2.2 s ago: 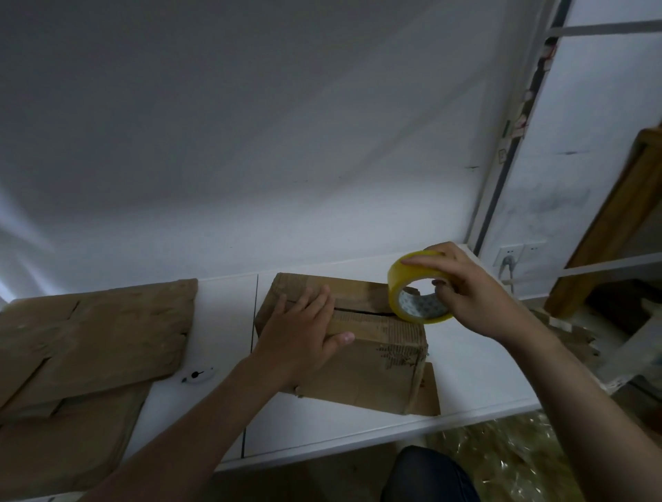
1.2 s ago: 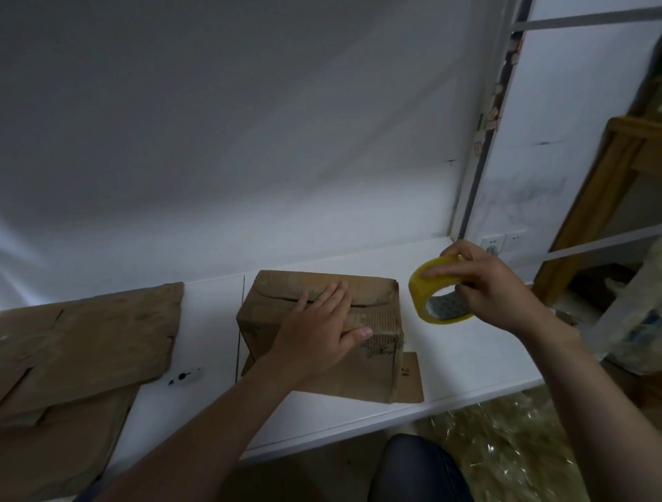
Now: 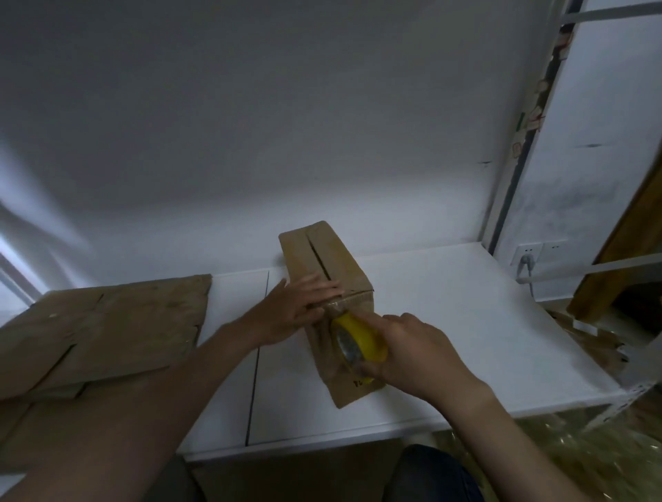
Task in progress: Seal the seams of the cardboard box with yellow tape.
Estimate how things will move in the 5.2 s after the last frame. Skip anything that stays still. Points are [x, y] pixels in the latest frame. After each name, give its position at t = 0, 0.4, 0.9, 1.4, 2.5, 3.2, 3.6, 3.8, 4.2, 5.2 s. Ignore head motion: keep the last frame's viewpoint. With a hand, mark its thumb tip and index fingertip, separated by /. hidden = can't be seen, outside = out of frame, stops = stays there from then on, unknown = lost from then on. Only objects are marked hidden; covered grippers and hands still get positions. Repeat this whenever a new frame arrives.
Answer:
brown cardboard box: [331, 300] [318, 295] [298, 310] [285, 317] [286, 315] [284, 314] [271, 316] [271, 311] [273, 313] [278, 313]
yellow tape roll: [359, 344] [269, 383] [269, 383] [269, 383] [269, 383] [269, 383] [269, 383] [269, 383] [266, 391] [260, 399]
small white box cutter: hidden hidden hidden hidden hidden [216, 355] [222, 312] [251, 325] [270, 346] [273, 350]
left hand: [331, 305]/[346, 286] [300, 302]/[301, 278] [262, 315]/[269, 298] [253, 318]/[244, 308] [231, 351]/[223, 354] [214, 361]/[207, 367] [230, 324]/[233, 294] [258, 332]/[264, 307] [268, 362]/[262, 356] [268, 349]/[270, 355]
right hand: [351, 366]/[349, 301] [331, 302]/[327, 287] [300, 315]/[292, 303] [268, 321]/[268, 305] [272, 339]/[272, 302] [271, 339]/[273, 300] [261, 304]/[267, 292] [252, 327]/[255, 323] [275, 351]/[283, 346] [281, 340]/[281, 316]

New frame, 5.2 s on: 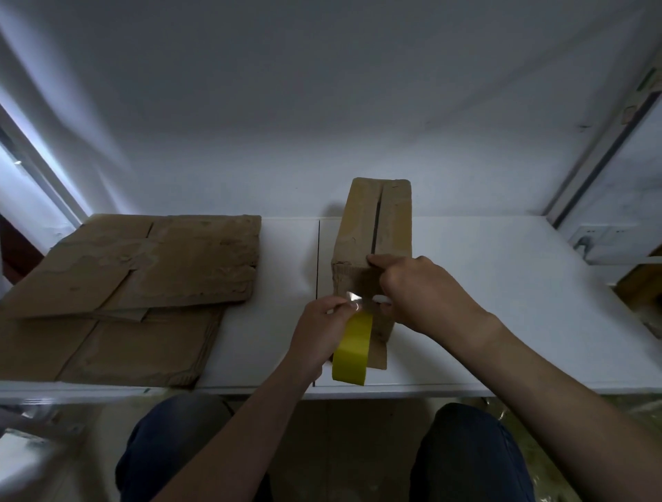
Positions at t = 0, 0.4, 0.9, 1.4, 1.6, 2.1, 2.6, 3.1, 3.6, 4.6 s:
yellow tape roll: [353, 347] [302, 304] [325, 280] [334, 287] [333, 287] [329, 286] [326, 283] [348, 290] [407, 283] [474, 310]
small white box cutter: [376, 300] [393, 312] [452, 288] [440, 327] stops
left hand: [357, 298]/[361, 305] [317, 254]/[306, 260] [355, 246]/[320, 236] [358, 249]/[322, 244] [356, 249]/[323, 244] [354, 250]/[323, 244] [353, 249]/[325, 243] [332, 248]/[341, 247] [370, 253]/[369, 253] [373, 250]/[372, 259]
right hand: [377, 291]/[372, 266] [389, 321]/[408, 317] [448, 282]/[458, 289] [441, 321]/[451, 319] [445, 257]/[439, 244] [370, 275]/[370, 251] [366, 301]/[372, 247] [320, 318]/[355, 246] [389, 305]/[396, 253] [432, 300]/[423, 266]

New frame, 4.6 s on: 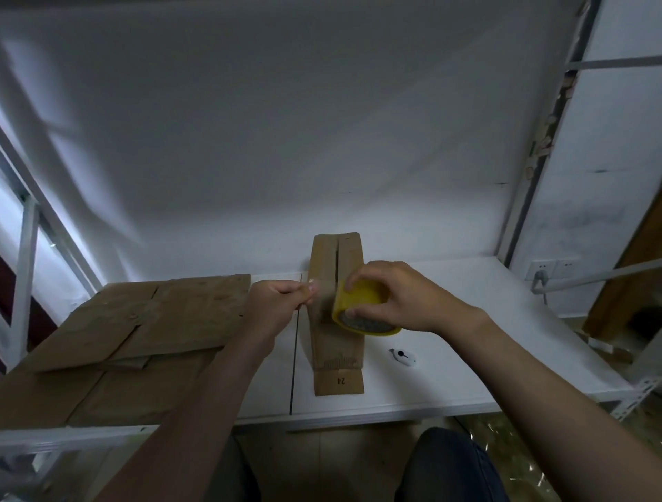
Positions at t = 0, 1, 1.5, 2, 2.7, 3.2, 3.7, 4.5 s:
brown cardboard box: [335, 308] [335, 308] [335, 308] [335, 308] [329, 293] stops
yellow tape roll: [367, 308] [403, 296] [389, 296] [378, 303] [377, 300] [373, 300] [363, 309] [364, 312]
left hand: [313, 281]/[313, 288] [287, 280]/[286, 285] [290, 289]/[289, 294] [297, 298]/[305, 301] [359, 305]/[359, 286] [324, 296]/[310, 271] [321, 286]/[310, 266] [301, 298]/[300, 296]
right hand: [349, 309]/[345, 288] [390, 306]/[378, 291] [381, 310]/[369, 296] [368, 315]/[359, 297] [365, 313]/[356, 295] [364, 312]/[355, 294] [324, 287]/[332, 277] [333, 303]/[332, 283]

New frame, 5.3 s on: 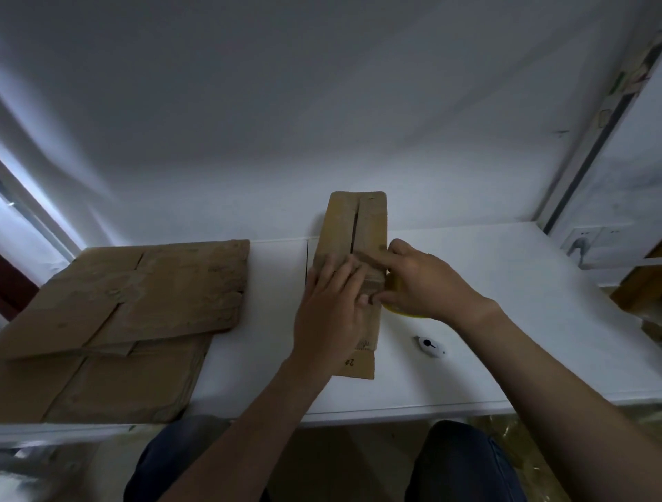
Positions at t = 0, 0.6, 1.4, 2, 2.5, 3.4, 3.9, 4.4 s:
brown cardboard box: [352, 277] [355, 266] [355, 262] [348, 260] [351, 258] [343, 254] stops
yellow tape roll: [398, 294] [400, 286] [393, 296] [381, 295] [355, 312] [332, 321] stops
small white box cutter: [430, 347] [430, 347] [430, 347] [430, 347] hidden hidden [423, 345] [330, 274]
left hand: [361, 292]/[361, 267] [347, 269]/[350, 261] [375, 276]/[349, 269] [364, 275]/[341, 262] [329, 284]/[314, 257] [321, 306]/[310, 291] [317, 305]/[309, 292] [319, 304]/[314, 290]
right hand: [372, 298]/[360, 250] [396, 287]/[382, 276] [379, 289]/[366, 280] [372, 298]/[361, 270] [354, 320]/[350, 279] [396, 313]/[397, 311] [424, 342]/[428, 341] [328, 281]/[323, 270]

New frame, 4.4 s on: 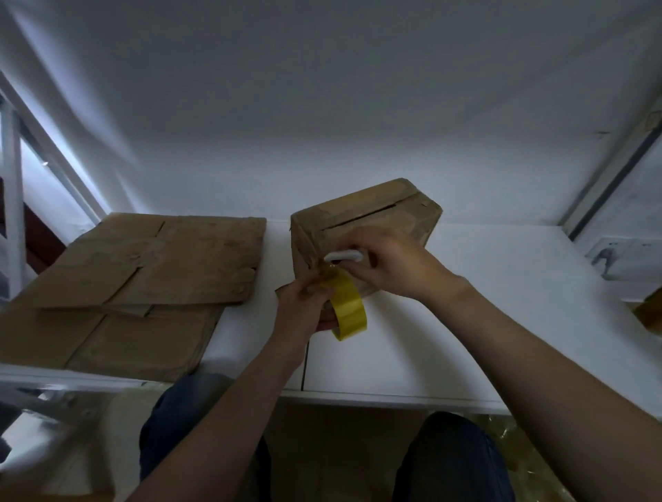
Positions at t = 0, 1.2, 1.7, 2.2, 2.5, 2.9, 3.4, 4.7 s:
yellow tape roll: [343, 304] [346, 310] [291, 293] [295, 262] stops
small white box cutter: [344, 257] [343, 267] [350, 268] [385, 305] [373, 313] [355, 311] stops
left hand: [330, 286]/[327, 272] [328, 284]/[326, 279] [291, 254]/[267, 260] [317, 225]/[274, 227] [313, 225]/[272, 227] [313, 228]/[272, 229] [312, 228]/[273, 230] [313, 223]/[276, 223]
right hand: [342, 263]/[337, 252] [349, 275]/[352, 269] [351, 279]/[355, 269] [379, 313]/[371, 308] [374, 304]/[371, 299] [316, 229]/[315, 225] [327, 264]/[319, 228] [357, 235]/[361, 218]

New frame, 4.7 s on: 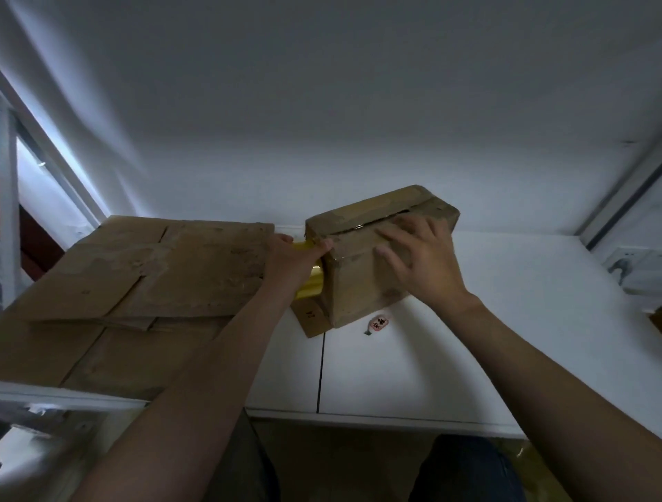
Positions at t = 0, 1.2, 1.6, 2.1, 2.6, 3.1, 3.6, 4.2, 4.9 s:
brown cardboard box: [374, 257] [403, 249] [429, 255] [415, 279] [408, 280] [407, 287] stops
yellow tape roll: [308, 272] [379, 268] [392, 261] [359, 274] [357, 273] [405, 273] [449, 256] [487, 292] [533, 297]
left hand: [332, 235]/[290, 232] [386, 249]/[370, 232] [396, 244]/[381, 227] [368, 246]/[355, 231] [360, 249]/[361, 230] [385, 250]/[393, 228] [410, 231]/[407, 227] [399, 243]/[398, 247] [360, 259]/[358, 267]
right hand: [379, 248]/[382, 229] [450, 231]/[449, 220] [453, 236]/[452, 221] [429, 266]/[432, 243] [428, 262]/[433, 242] [390, 279]/[432, 222] [448, 279]/[441, 238] [468, 304]/[462, 254] [513, 305]/[497, 264]

